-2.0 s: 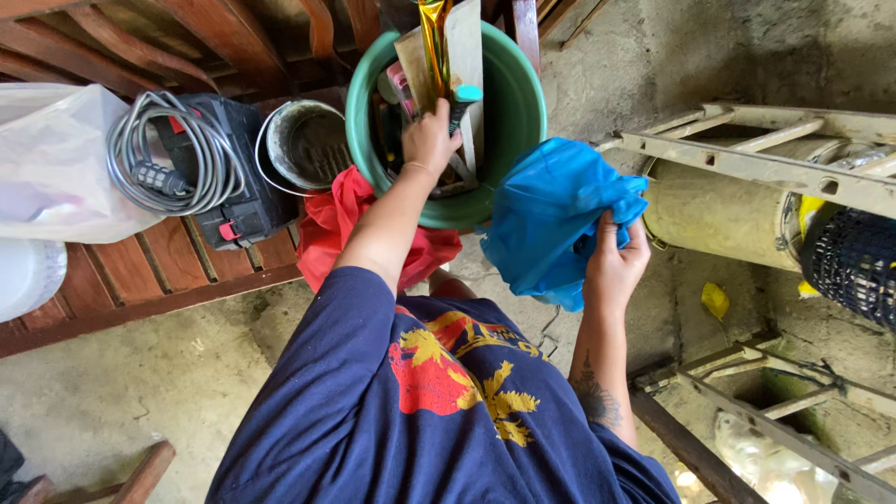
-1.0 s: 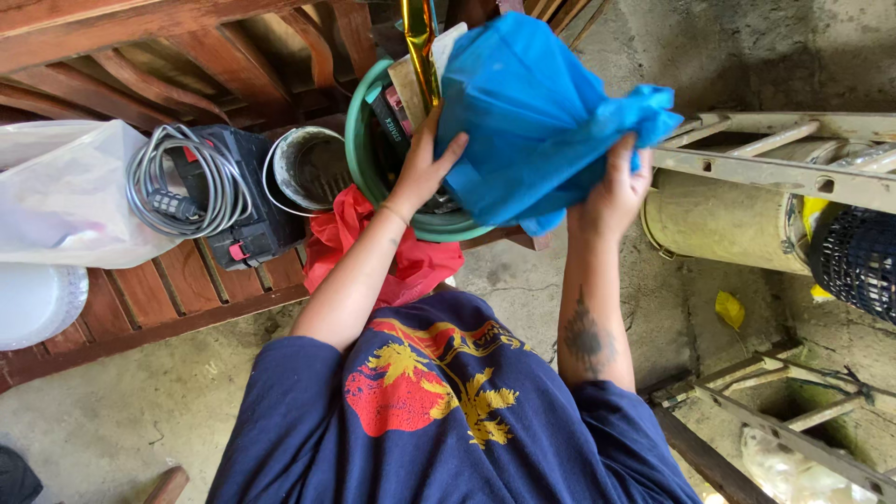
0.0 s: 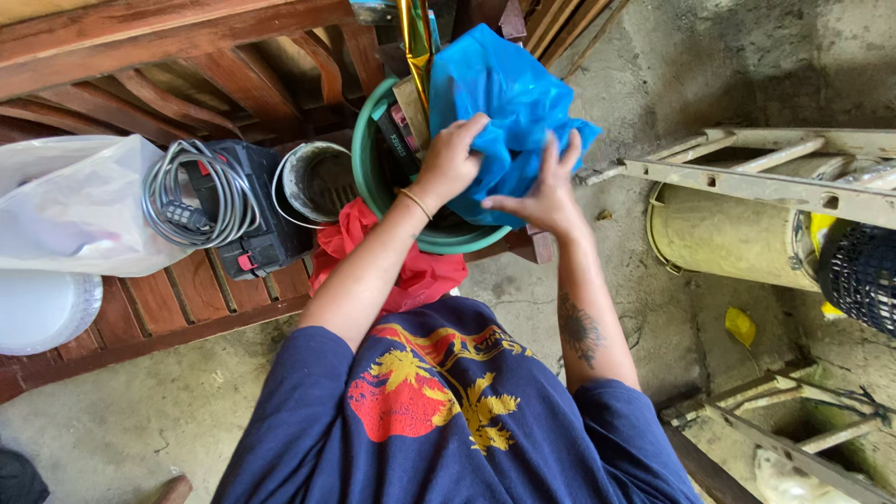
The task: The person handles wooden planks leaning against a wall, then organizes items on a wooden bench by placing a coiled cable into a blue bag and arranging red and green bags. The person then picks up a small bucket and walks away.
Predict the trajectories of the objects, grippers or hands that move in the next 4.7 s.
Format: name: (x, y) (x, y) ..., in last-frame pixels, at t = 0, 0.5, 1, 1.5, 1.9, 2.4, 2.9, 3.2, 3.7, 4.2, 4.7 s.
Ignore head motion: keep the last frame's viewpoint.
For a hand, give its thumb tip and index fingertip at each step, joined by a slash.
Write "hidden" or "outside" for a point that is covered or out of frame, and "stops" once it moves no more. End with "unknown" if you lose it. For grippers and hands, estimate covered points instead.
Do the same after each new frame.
blue bag: (504, 123) (493, 135) (435, 151) (422, 170) (432, 172) (422, 183) (425, 184) (417, 189) (397, 201) (375, 196) (381, 170)
coiled grey cable lock: (197, 195) (197, 195) (197, 195) (197, 195) (197, 195) (197, 195) (197, 195) (197, 195) (197, 195) (197, 195) (218, 160)
left hand: (482, 150)/(495, 128) (446, 182)/(433, 156) (408, 182)/(372, 163) (419, 215)/(431, 167) (417, 221)/(412, 203) (346, 215)/(348, 201) (355, 238)/(323, 250) (309, 188)/(327, 199) (331, 193)/(330, 204) (279, 201)/(308, 196) (289, 184)/(236, 164)
right hand: (496, 186)/(547, 127) (553, 150)/(551, 131) (490, 186)/(481, 180) (443, 181)/(431, 180) (517, 209)/(528, 189) (527, 235)/(545, 216) (567, 224)/(568, 223) (533, 258)/(544, 230) (501, 229)/(499, 188) (504, 198)/(486, 186) (519, 202)/(503, 192)

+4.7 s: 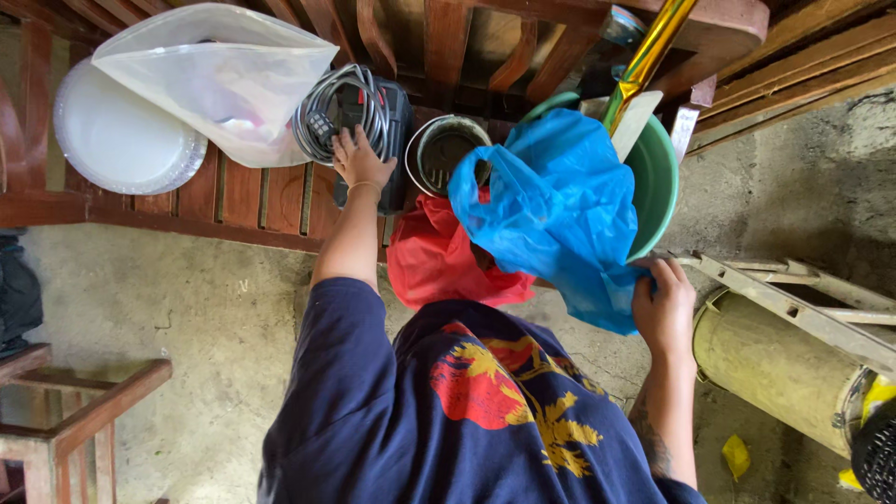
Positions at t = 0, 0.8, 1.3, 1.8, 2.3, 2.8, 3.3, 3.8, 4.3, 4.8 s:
blue bag: (557, 207) (554, 214) (552, 215) (568, 246) (574, 239) (602, 270) (602, 270) (560, 249) (559, 216) (568, 246)
coiled grey cable lock: (340, 115) (327, 121) (382, 174) (489, 216) (418, 193) (462, 236) (528, 272) (667, 258) (597, 257) (533, 231)
left hand: (393, 161)/(355, 125) (327, 163)/(311, 143) (332, 246)/(326, 227) (414, 263)/(411, 245) (368, 253)/(358, 231) (383, 279)/(382, 256) (457, 283)/(464, 263) (495, 233)/(494, 217) (494, 201)/(516, 153) (499, 217)/(529, 167)
right hand: (647, 276)/(635, 260) (615, 279)/(618, 246) (564, 261)/(557, 222) (612, 221)/(610, 207) (640, 215)/(640, 202) (614, 286)/(641, 205) (573, 292)/(585, 224) (679, 309)/(739, 269) (604, 292)/(633, 263) (543, 224)/(552, 182)

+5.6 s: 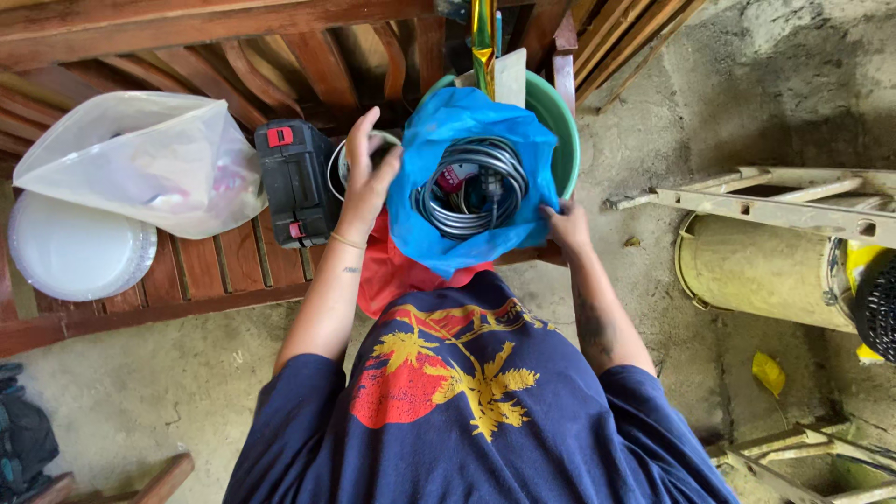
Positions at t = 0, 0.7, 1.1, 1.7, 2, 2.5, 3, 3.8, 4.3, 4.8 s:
blue bag: (470, 179) (473, 177) (466, 163) (464, 157) (466, 155) (469, 160) (469, 162) (466, 163) (465, 170) (469, 171)
left hand: (400, 154)/(379, 116) (355, 105)/(352, 123) (443, 148)/(446, 152) (451, 210)/(445, 211) (472, 222)/(457, 204) (453, 214)/(455, 214) (457, 220)/(461, 216) (424, 190)/(427, 194) (382, 185)/(381, 190) (435, 176)/(413, 159)
right hand: (540, 199)/(554, 188) (576, 285)/(576, 262) (485, 259)/(474, 244) (469, 177)/(472, 174) (456, 187)/(461, 183) (477, 218)/(468, 208) (464, 221)/(454, 203) (500, 210)/(510, 203) (554, 217)/(564, 219) (511, 175)/(532, 152)

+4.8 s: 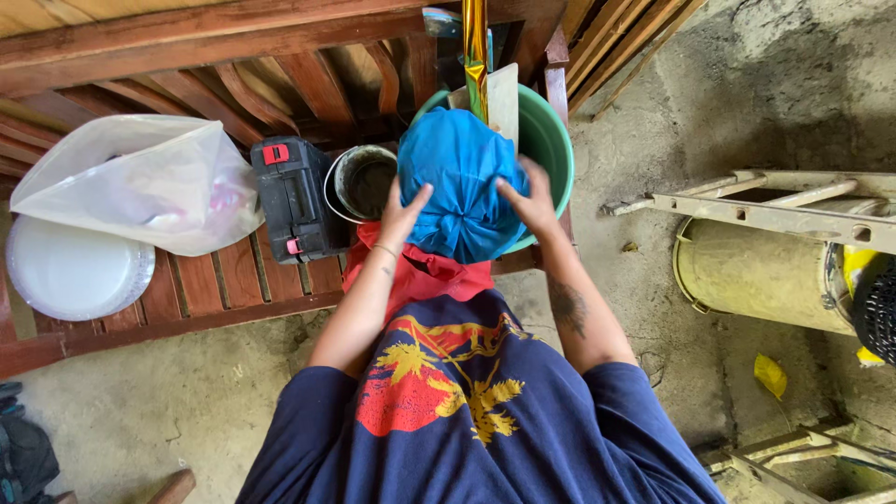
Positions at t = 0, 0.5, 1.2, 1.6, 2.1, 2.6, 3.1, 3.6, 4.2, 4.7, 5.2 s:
blue bag: (459, 182) (470, 176) (470, 175) (475, 181) (473, 181) (484, 170) stops
green bag: hidden hidden hidden hidden hidden hidden (392, 246) (392, 246) (392, 246) (392, 246) (404, 262)
left hand: (425, 188)/(403, 171) (453, 182)/(420, 151) (443, 209)/(420, 177) (449, 206)/(427, 177) (449, 215)/(418, 180) (414, 243)/(380, 216) (402, 309)/(389, 307) (370, 300)/(361, 300) (364, 297)/(362, 299) (349, 297)/(353, 305) (341, 285)/(349, 292)
right hand: (501, 185)/(522, 161) (509, 187)/(529, 177) (493, 230)/(538, 203) (496, 227)/(548, 204) (494, 228)/(533, 198) (528, 246)/(534, 239) (434, 288)/(424, 264) (478, 270)/(489, 272) (498, 263)/(508, 253) (485, 261)/(486, 269) (491, 276)/(494, 293)

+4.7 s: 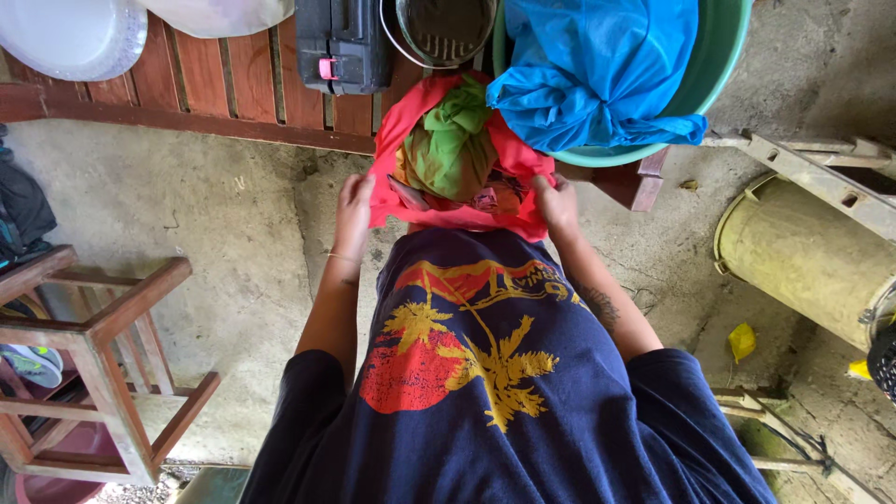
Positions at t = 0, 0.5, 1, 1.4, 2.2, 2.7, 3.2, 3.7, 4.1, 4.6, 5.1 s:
red bag: (459, 162) (470, 175) (479, 159) (472, 154) (473, 170) (470, 166) (475, 162) (485, 167) (485, 154) (467, 145) (455, 147)
green bag: (451, 143) (457, 162) (459, 141) (460, 136) (448, 160) (456, 156) (502, 160) stops
left hand: (372, 176)/(374, 185) (374, 169)/(381, 180) (385, 156)/(390, 163) (399, 139)/(387, 164) (381, 139)/(374, 165) (398, 140)/(391, 163) (407, 155)/(392, 161) (443, 153)/(442, 151) (501, 202)/(507, 169) (482, 202)/(465, 142) (454, 174)/(451, 157)
right hand: (536, 177)/(534, 186) (549, 207)/(546, 227) (568, 198)/(559, 204) (539, 193)/(558, 168) (469, 207)/(482, 202) (459, 213)/(465, 187) (514, 205)/(534, 158) (532, 202)/(546, 175) (501, 178)/(493, 179) (475, 188)/(474, 174) (502, 198)/(500, 189)

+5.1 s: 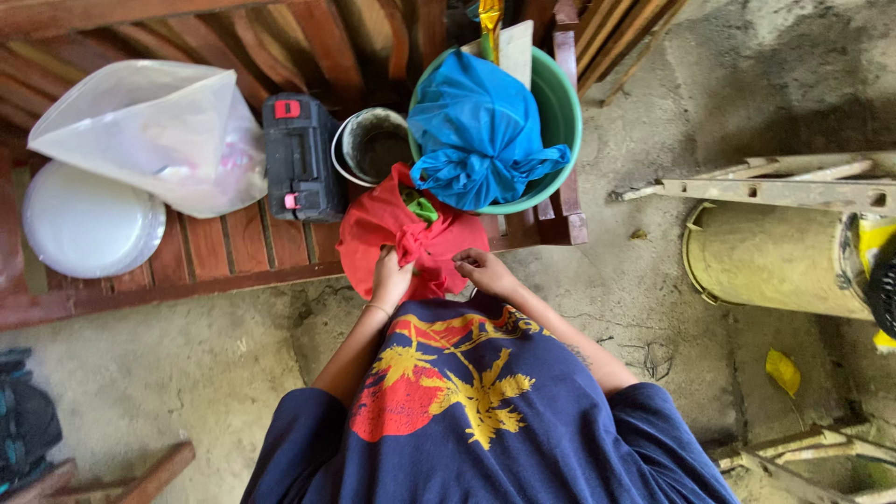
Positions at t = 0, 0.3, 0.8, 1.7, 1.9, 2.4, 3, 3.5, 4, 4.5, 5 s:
red bag: (412, 238) (407, 239) (406, 238) (393, 237) (391, 237) (401, 244) (411, 245) (413, 246) (416, 245) (422, 240) (423, 241)
green bag: (420, 209) (420, 209) (420, 209) (420, 209) (420, 209) (387, 209) (396, 207) (401, 213) (406, 210) stops
black tool case with red latches: (301, 157) (301, 157) (301, 157) (301, 157) (301, 157) (292, 151) (313, 161) (271, 218) (251, 236) stops
small dirty bucket with wire handle: (374, 146) (374, 146) (374, 146) (374, 146) (374, 146) (374, 146) (374, 146) (374, 146) (374, 146) (396, 137) (366, 148)
left hand: (415, 257)/(409, 245) (419, 255)/(407, 252) (417, 254)/(411, 248) (420, 272)/(409, 260) (390, 267)/(385, 259) (330, 193)/(317, 179) (324, 158)/(317, 171) (274, 218)/(259, 225) (276, 216)/(258, 204) (394, 161)/(379, 170) (371, 177)/(365, 182)
right hand: (457, 265)/(455, 260) (462, 272)/(461, 267) (474, 274)/(472, 266) (416, 254)/(416, 243) (423, 251)/(422, 247) (451, 257)/(451, 249) (464, 269)/(464, 262) (464, 267)/(466, 259) (466, 269)/(469, 258) (468, 285)/(471, 276) (470, 284)/(473, 272)

